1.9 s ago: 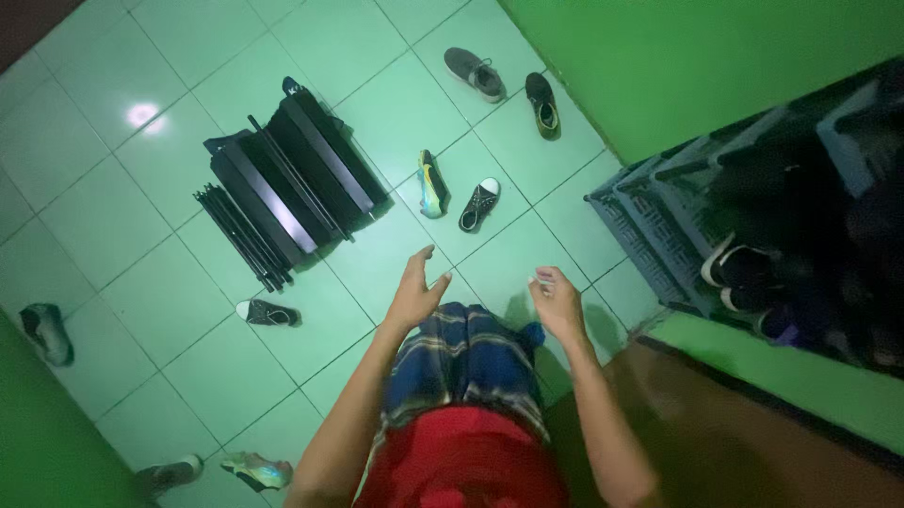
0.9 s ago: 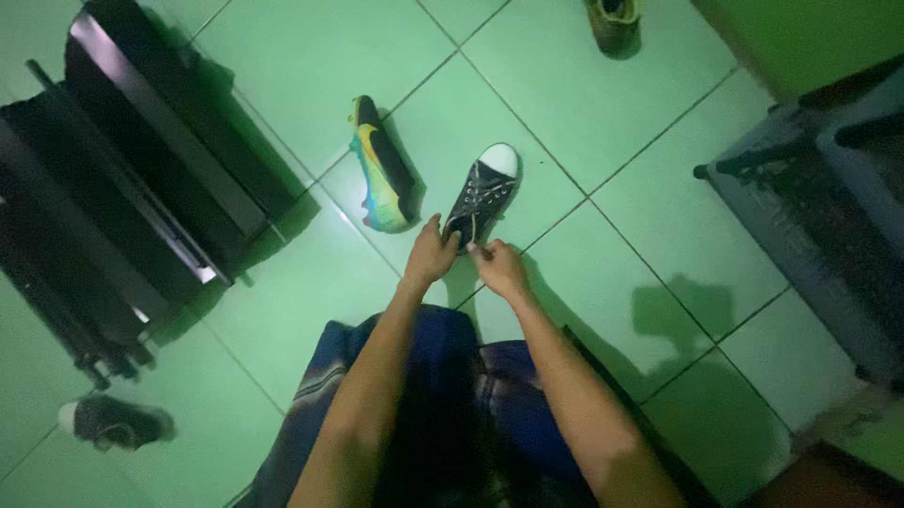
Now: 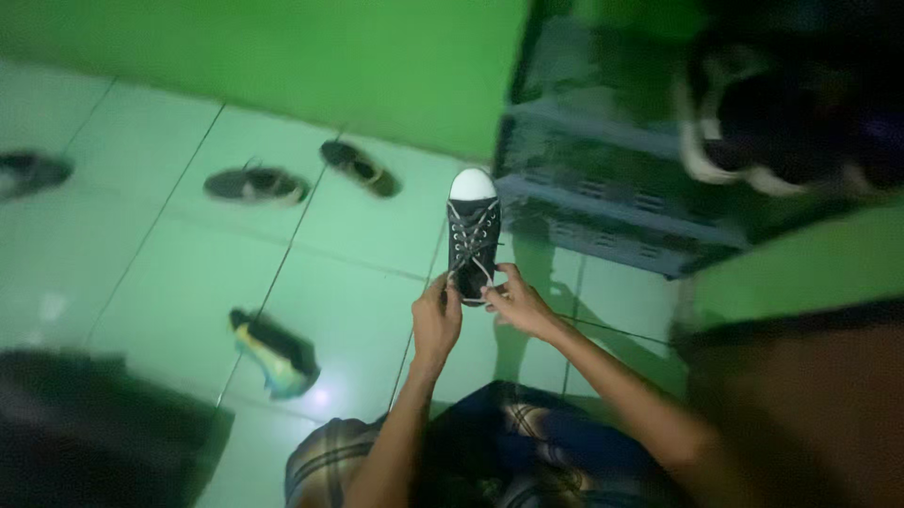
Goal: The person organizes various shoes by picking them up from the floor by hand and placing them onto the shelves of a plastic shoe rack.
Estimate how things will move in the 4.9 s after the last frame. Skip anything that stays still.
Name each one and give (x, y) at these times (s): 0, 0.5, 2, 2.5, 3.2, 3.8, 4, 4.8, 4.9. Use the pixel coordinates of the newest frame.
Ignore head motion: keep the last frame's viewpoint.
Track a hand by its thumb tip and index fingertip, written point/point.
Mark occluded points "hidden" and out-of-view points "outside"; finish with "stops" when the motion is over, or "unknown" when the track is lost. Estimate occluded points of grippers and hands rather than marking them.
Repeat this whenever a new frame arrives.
black canvas sneaker with white toe cap: (473, 236) (665, 153) (706, 76) (561, 166) stops
left hand: (452, 280)/(453, 273) (628, 208)/(619, 199) (674, 143)/(663, 92) (626, 179)/(602, 116) unknown
right hand: (485, 290)/(498, 267) (658, 229)/(673, 205) (671, 138)/(706, 123) (661, 226)/(696, 202) unknown

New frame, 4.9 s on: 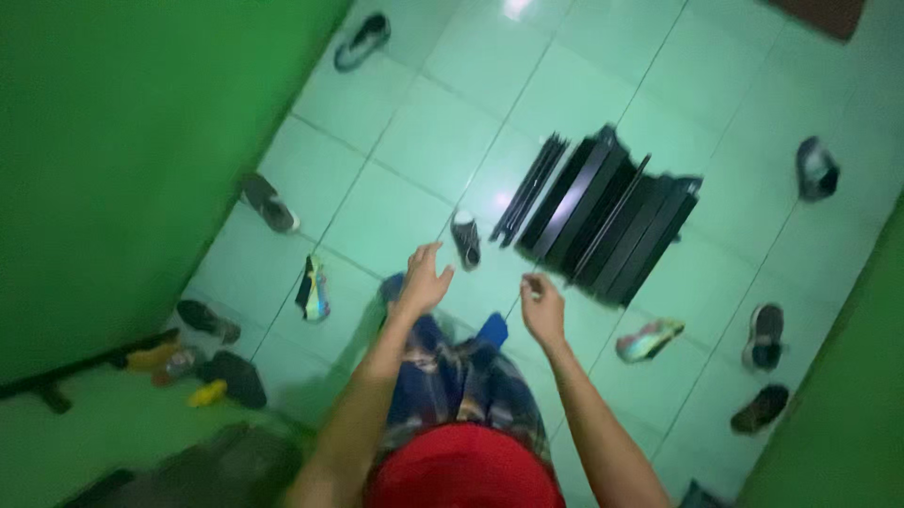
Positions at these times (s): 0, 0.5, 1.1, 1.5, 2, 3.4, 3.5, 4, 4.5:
black canvas sneaker with white toe cap: (466, 238) (466, 238) (505, 259) (496, 278) (503, 320) outside outside outside outside
left hand: (452, 262)/(438, 235) (458, 266)/(458, 248) (464, 274)/(464, 260) (478, 280)/(463, 266) (484, 354)/(487, 324) outside outside outside outside
right hand: (522, 281)/(525, 276) (491, 276)/(495, 279) (497, 273)/(506, 277) (496, 286)/(493, 290) (481, 373)/(482, 380) outside outside outside outside

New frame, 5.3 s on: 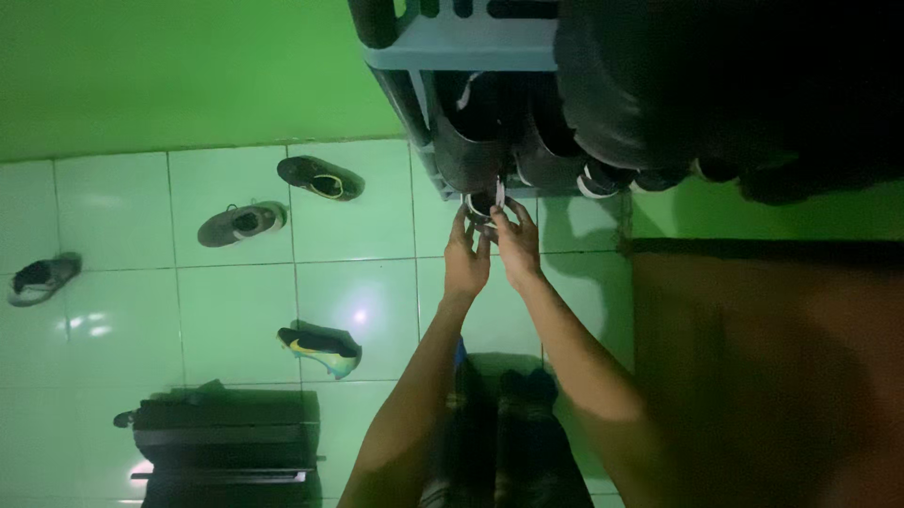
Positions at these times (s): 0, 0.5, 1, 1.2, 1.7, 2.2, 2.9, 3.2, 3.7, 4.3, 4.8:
black canvas sneaker with white toe cap: (483, 205) (480, 191) (460, 193) (460, 193) (460, 193) (460, 193) hidden hidden hidden hidden hidden
gray knit sneaker with white sole: (240, 223) (240, 223) (240, 223) (240, 223) (240, 223) (240, 223) (240, 223) (240, 223) (222, 326) (94, 391) outside
left hand: (484, 233)/(462, 202) (476, 190)/(470, 179) (441, 357)/(415, 324) (378, 461)/(346, 426) outside outside outside outside (57, 442)/(48, 444) outside outside
right hand: (494, 208)/(501, 197) (506, 168)/(507, 163) (476, 337)/(487, 322) (419, 439)/(425, 402) outside outside outside (26, 394)/(33, 384) (135, 355)/(139, 340) outside outside

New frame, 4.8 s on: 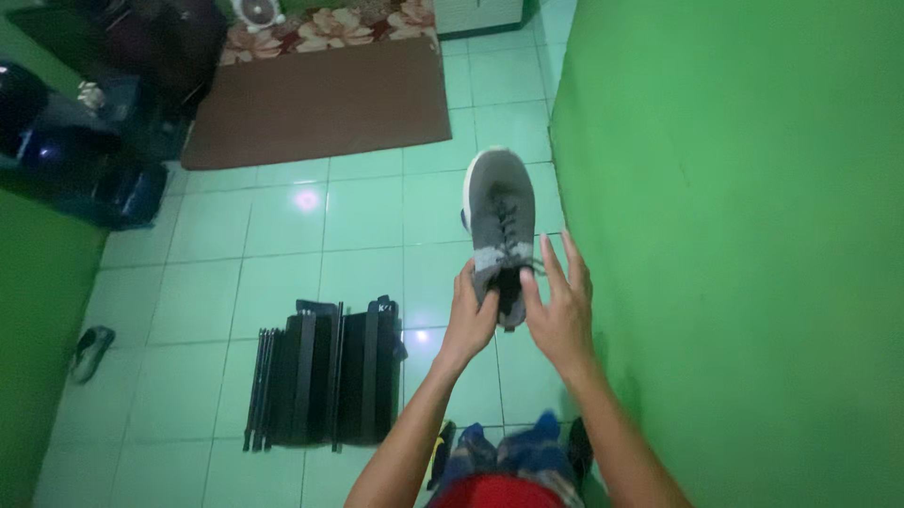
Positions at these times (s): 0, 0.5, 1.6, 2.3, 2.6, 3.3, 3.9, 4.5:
gray knit sneaker with white sole: (500, 234) (476, 206) (497, 174) (456, 175) (441, 183) (433, 176) (390, 175) (371, 173)
left hand: (491, 290)/(471, 258) (478, 283)/(447, 255) (455, 206)/(434, 165) (438, 168)/(432, 175) (438, 177)/(427, 182) (413, 162)/(407, 168) (395, 128)/(389, 135) (390, 103)/(384, 111)
right hand: (526, 276)/(546, 242) (488, 279)/(488, 270) (488, 189)/(499, 175) (476, 159)/(480, 146) (466, 160)/(470, 148) (439, 155)/(450, 147) (408, 103)/(404, 102) (399, 81)/(389, 76)

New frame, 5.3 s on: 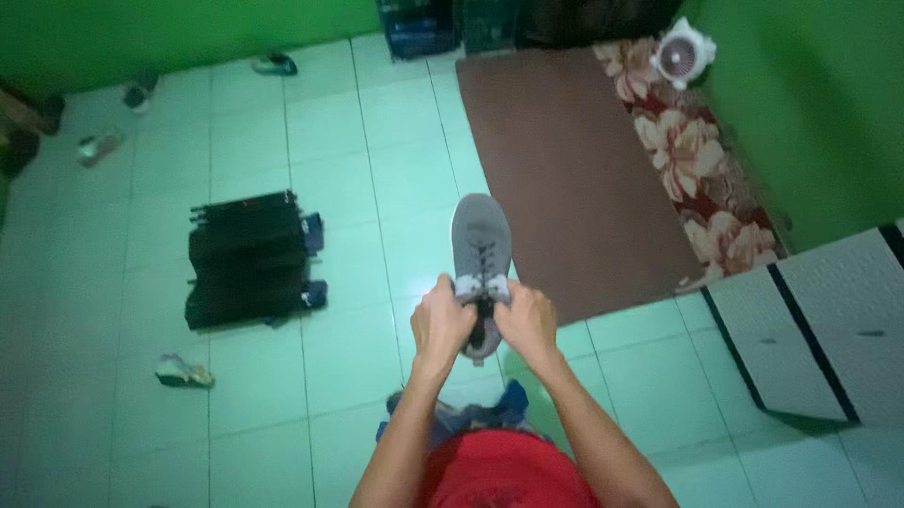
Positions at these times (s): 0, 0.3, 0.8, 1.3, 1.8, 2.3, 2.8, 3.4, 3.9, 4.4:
gray knit sneaker with white sole: (482, 275) (476, 265) (471, 244) (445, 189) (372, 62) outside outside outside outside outside
left hand: (465, 305)/(449, 294) (455, 295)/(448, 282) (457, 272)/(447, 260) (429, 211)/(422, 186) (373, 93)/(346, 62) (151, 2)/outside outside outside outside outside
right hand: (500, 302)/(501, 287) (485, 298)/(498, 288) (482, 268)/(506, 254) (459, 202)/(470, 197) (392, 91)/(400, 65) outside outside outside outside outside

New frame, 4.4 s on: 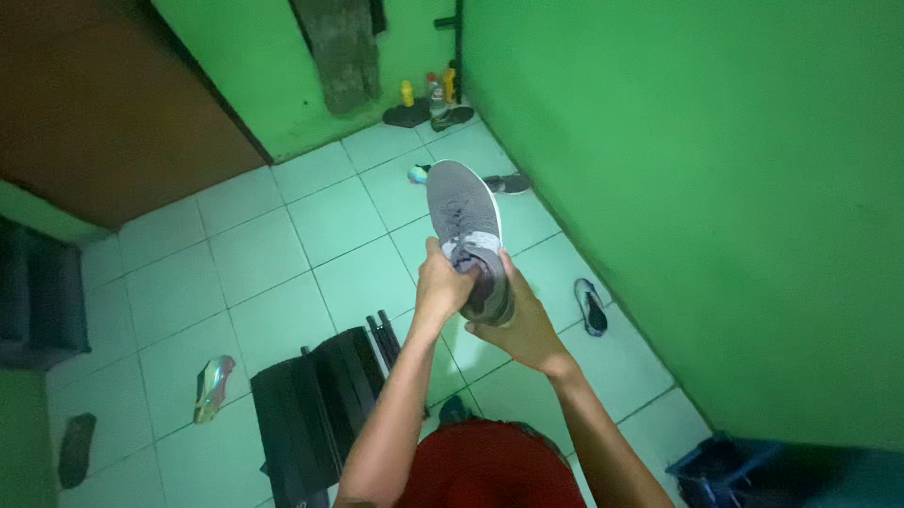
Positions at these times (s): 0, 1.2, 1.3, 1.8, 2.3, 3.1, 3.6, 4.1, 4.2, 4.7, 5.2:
gray knit sneaker with white sole: (470, 240) (418, 200) (391, 185) (283, 172) (161, 146) outside outside outside outside outside outside
left hand: (478, 264)/(446, 247) (423, 226)/(404, 216) (377, 219)/(369, 211) (216, 181)/(186, 182) (91, 175)/(90, 200) outside outside outside outside outside outside
right hand: (467, 329)/(504, 250) (479, 251)/(454, 199) (454, 212)/(437, 176) (350, 133)/(327, 133) (214, 110)/(201, 105) outside outside outside outside outside outside

